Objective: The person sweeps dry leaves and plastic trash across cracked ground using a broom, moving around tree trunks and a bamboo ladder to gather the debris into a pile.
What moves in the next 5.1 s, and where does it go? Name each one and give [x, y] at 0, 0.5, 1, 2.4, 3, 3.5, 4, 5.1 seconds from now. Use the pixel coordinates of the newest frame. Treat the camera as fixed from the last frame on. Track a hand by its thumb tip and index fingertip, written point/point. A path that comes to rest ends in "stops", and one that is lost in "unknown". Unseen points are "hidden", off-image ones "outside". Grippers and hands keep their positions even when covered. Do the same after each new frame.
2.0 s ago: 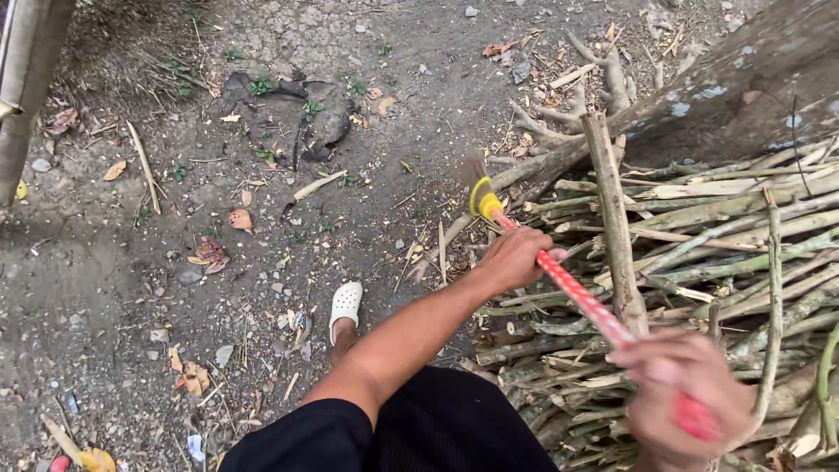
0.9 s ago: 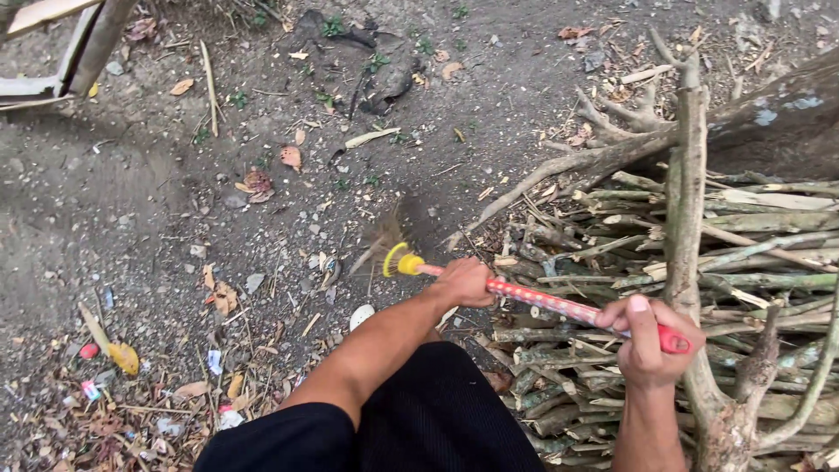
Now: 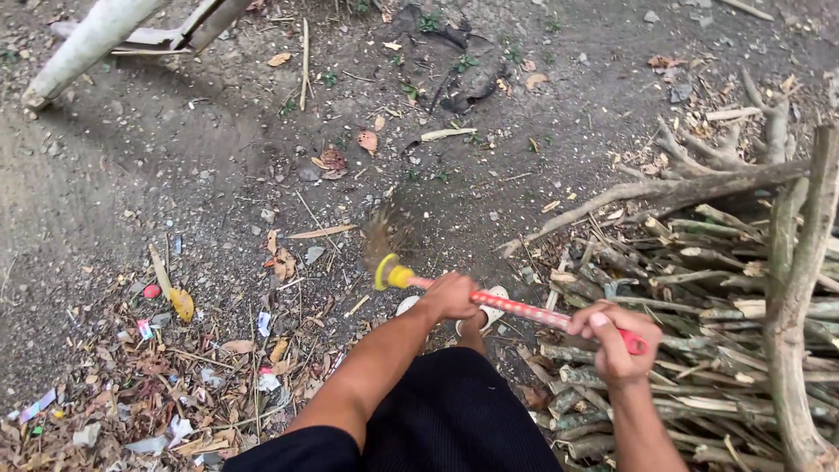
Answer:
red-handled broom with yellow collar: [482, 298] [473, 294] [459, 248] [502, 100] [512, 29] [418, 109] [389, 83] [349, 42]
left hand: [471, 305]/[469, 301] [468, 304]/[463, 300] [461, 250]/[450, 252] [505, 115]/[502, 112] [526, 41]/[509, 47] [435, 132]/[425, 135] [414, 96]/[409, 105] [386, 47]/[378, 69]
right hand: [599, 319]/[587, 332] [665, 294]/[641, 313] [545, 286]/[530, 291] [560, 110]/[560, 119] [615, 17]/[613, 37] [508, 43]/[505, 63] [432, 41]/[434, 53] [370, 43]/[383, 49]

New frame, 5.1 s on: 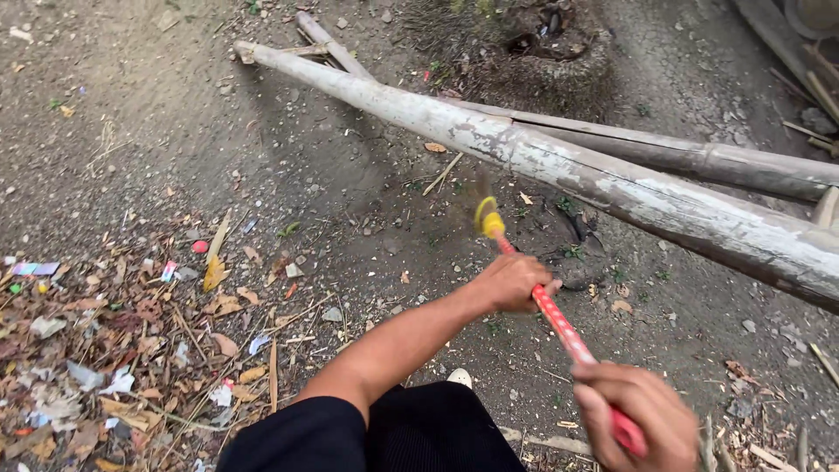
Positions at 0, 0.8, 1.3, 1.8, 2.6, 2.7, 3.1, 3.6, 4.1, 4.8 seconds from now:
red-handled broom with yellow collar: [539, 292] [507, 273] [439, 253] [454, 261] [492, 203] [492, 211] [493, 217] [396, 213] [366, 180] [356, 204]
left hand: [554, 288]/[533, 291] [523, 273]/[490, 281] [455, 255]/[438, 259] [473, 256]/[449, 270] [503, 208]/[485, 216] [501, 214]/[484, 220] [505, 220]/[486, 225] [406, 224]/[395, 228] [394, 179]/[381, 196] [361, 219]/[353, 220]
right hand: [582, 381]/[587, 385] [647, 348]/[614, 365] [460, 300]/[462, 302] [545, 307]/[534, 318] [545, 242]/[536, 239] [561, 250]/[550, 248] [569, 272]/[561, 269] [474, 235]/[465, 233] [412, 216]/[406, 213] [456, 224]/[442, 218]

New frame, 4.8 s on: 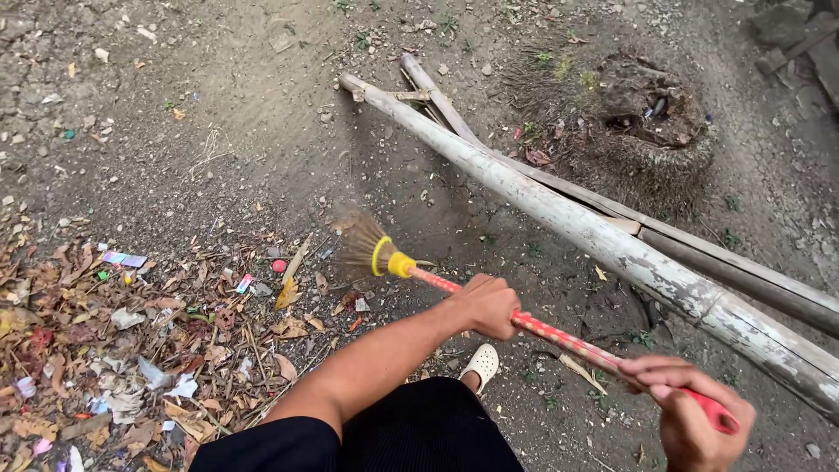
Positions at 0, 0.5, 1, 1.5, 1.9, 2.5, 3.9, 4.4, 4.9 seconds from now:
red-handled broom with yellow collar: [519, 317] [498, 311] [406, 323] [361, 318] [371, 253] [279, 254] [143, 287] [64, 333] [27, 272]
left hand: [510, 324]/[498, 321] [492, 321]/[486, 323] [401, 335]/[398, 333] [368, 321]/[360, 323] [389, 246]/[379, 251] [286, 268]/[293, 261] [167, 304]/[177, 299] [92, 354]/[106, 345] [89, 267]/[89, 280]
right hand: [662, 391]/[643, 379] [598, 346]/[579, 342] [501, 322]/[487, 323] [470, 328]/[454, 326] [421, 289]/[410, 285] [352, 207]/[341, 217] [195, 206]/[187, 220] [131, 251]/[125, 265] [54, 177]/[51, 188]

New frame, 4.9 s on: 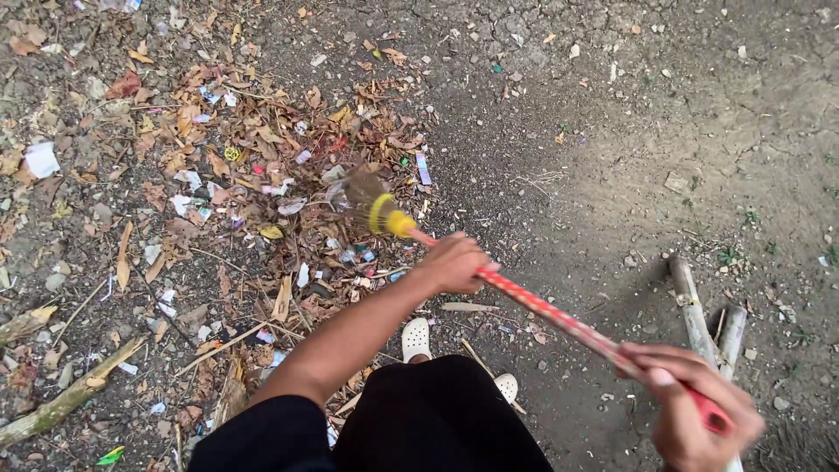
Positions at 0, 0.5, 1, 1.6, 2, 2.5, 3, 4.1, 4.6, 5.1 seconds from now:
red-handled broom with yellow collar: [490, 275] [492, 282] [457, 262] [559, 198] [477, 179] [588, 108] [517, 126] [529, 59] [480, 96] [464, 52]
left hand: [486, 274]/[474, 276] [483, 289]/[482, 286] [442, 269]/[448, 267] [542, 216]/[545, 211] [459, 195]/[460, 192] [589, 130]/[568, 137] [502, 156]/[502, 156] [528, 93]/[529, 92] [466, 125]/[469, 129] [463, 92]/[457, 91]
right hand: [659, 372]/[639, 361] [585, 333]/[569, 328] [583, 322]/[560, 323] [661, 215]/[642, 222] [585, 184]/[567, 189] [828, 62]/[770, 110] [636, 90]/[615, 110] [687, 21]/[657, 57] [574, 70]/[559, 87] [591, 1]/[568, 27]

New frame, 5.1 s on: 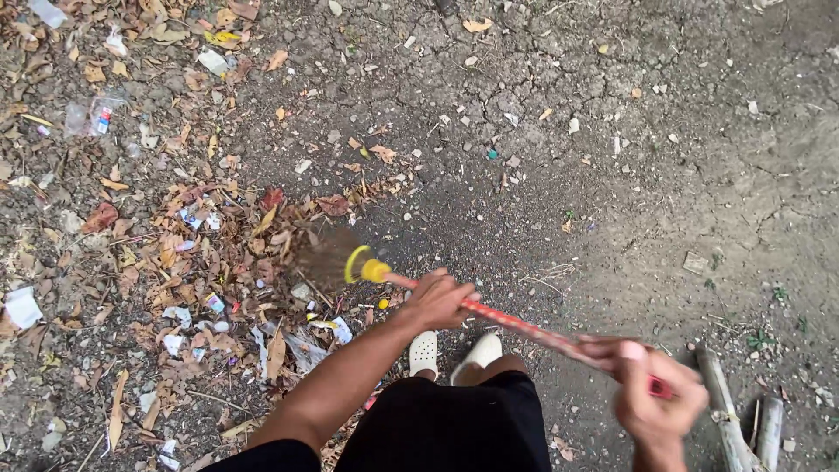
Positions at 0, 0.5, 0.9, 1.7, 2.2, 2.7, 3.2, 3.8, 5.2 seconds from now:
red-handled broom with yellow collar: [469, 304] [547, 213] [458, 195] [554, 110] [409, 159] [483, 96] [345, 143] [357, 80] outside
left hand: [469, 307]/[462, 303] [536, 230]/[538, 228] [447, 221]/[448, 215] [553, 134]/[546, 137] [411, 181]/[411, 181] [482, 107]/[481, 108] [347, 168]/[354, 165] [374, 111]/[376, 109] [250, 2]/outside
right hand: [630, 343]/[601, 358] [645, 231]/[629, 238] [566, 163]/[555, 180] [659, 71]/[642, 94] [529, 113]/[517, 134] [570, 112]/[555, 120] [421, 105]/[417, 123] outside/[397, 17] outside

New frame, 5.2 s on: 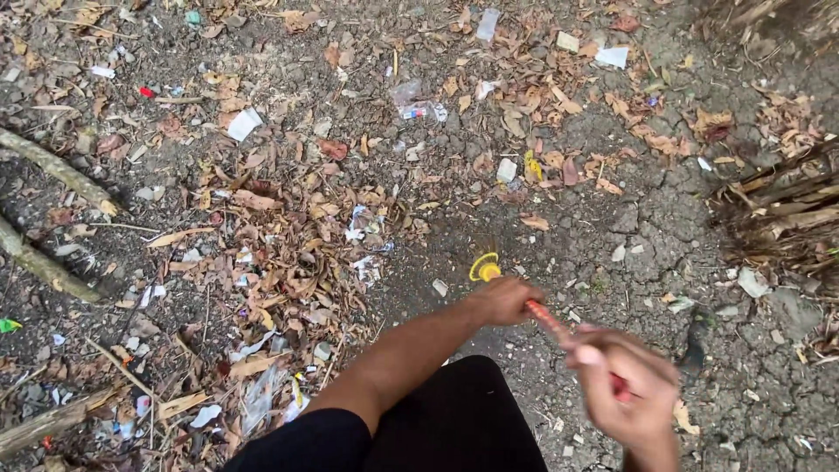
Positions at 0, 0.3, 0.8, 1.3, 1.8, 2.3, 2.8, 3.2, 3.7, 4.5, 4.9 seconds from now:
red-handled broom with yellow collar: [535, 308] [472, 287] [485, 264] [550, 232] [483, 209] [497, 191] [445, 150] [490, 53] outside [356, 58] [341, 113]
left hand: [530, 315]/[536, 308] [461, 295]/[467, 293] [484, 278]/[486, 275] [548, 255]/[549, 254] [480, 230]/[485, 229] [495, 221]/[506, 221] [446, 174]/[446, 174] [474, 68]/[475, 57] outside [422, 28]/[415, 45] [368, 41]/[370, 73]
right hand: [592, 343]/[575, 352] [547, 307]/[532, 323] [640, 309]/[614, 325] [602, 253]/[587, 280] [609, 237]/[583, 255] [546, 194]/[533, 224] [559, 155]/[540, 175] [477, 102]/[488, 84] [456, 79]/[445, 81] [340, 94]/[333, 88] [346, 165]/[344, 155]

